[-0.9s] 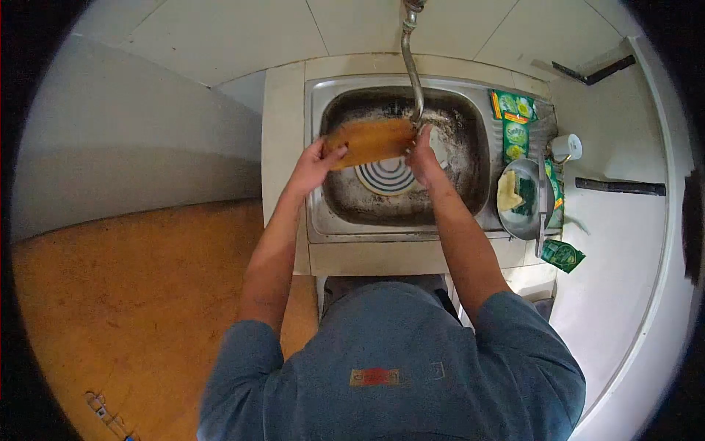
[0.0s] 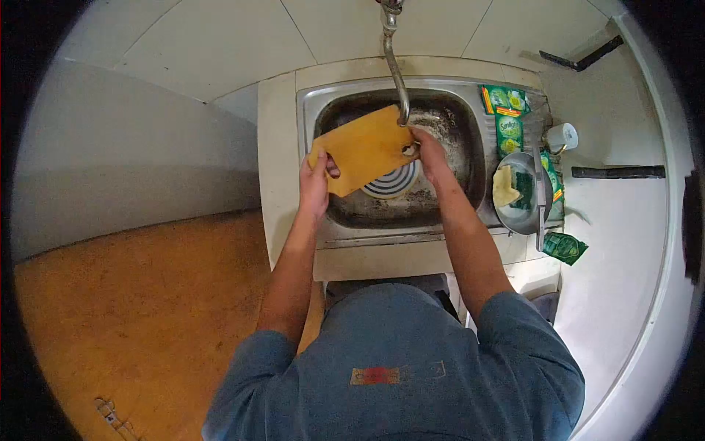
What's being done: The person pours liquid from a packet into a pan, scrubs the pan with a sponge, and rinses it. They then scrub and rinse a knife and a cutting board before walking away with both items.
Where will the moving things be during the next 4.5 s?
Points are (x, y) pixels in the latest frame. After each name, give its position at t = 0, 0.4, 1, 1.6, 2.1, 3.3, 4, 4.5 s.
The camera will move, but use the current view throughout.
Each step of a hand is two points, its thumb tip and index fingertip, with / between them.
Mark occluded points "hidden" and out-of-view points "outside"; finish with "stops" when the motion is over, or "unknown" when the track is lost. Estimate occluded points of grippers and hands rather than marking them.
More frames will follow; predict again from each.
wooden cutting board: (365, 150) (319, 171) (329, 192) (321, 195) (319, 194) (365, 187) (334, 166) (310, 191)
long kitchen knife: (540, 198) (540, 198) (540, 198) (540, 198) (540, 198) (540, 193) (538, 149) (478, 159)
metal faucet lever: hidden outside outside (411, 10) stops
left hand: (322, 147)/(329, 150) (284, 180)/(289, 180) (296, 202)/(301, 206) (287, 205)/(293, 205) (287, 205)/(293, 204) (328, 170)/(333, 172) (264, 163)/(279, 176) (263, 199)/(271, 199)
right hand: (416, 126)/(409, 120) (396, 127)/(397, 130) outside (424, 9)/(420, 8) (408, 100)/(408, 98) (538, 219)/(551, 220) (536, 185)/(521, 197) (488, 189)/(494, 191)

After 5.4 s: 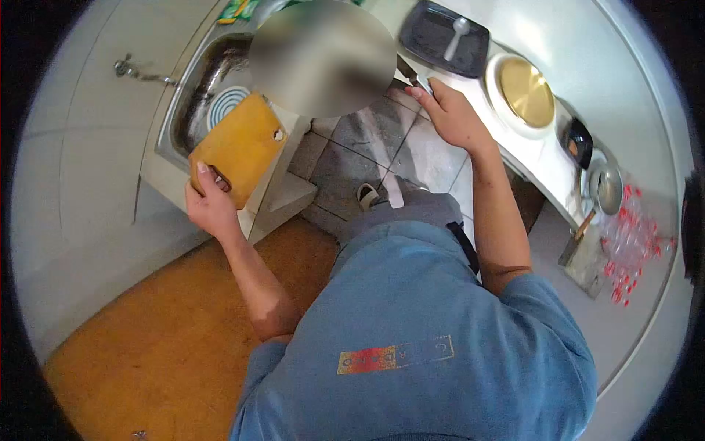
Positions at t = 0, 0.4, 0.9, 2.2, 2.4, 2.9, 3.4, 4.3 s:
wooden cutting board: (239, 149) (441, 144) (564, 218) (563, 352) (550, 369) (523, 412) outside outside
long kitchen knife: (402, 66) (551, 171) (595, 280) (521, 378) (499, 387) (456, 437) outside outside
left hand: (198, 165)/(210, 171) (399, 118)/(397, 134) (581, 189)/(571, 194) (581, 344)/(575, 340) (566, 364)/(562, 359) (533, 411)/(531, 405) outside outside
right hand: (416, 90)/(420, 95) (548, 190)/(542, 182) (585, 283)/(579, 281) (504, 391)/(497, 392) (484, 397)/(475, 400) (457, 433)/(447, 430) outside outside

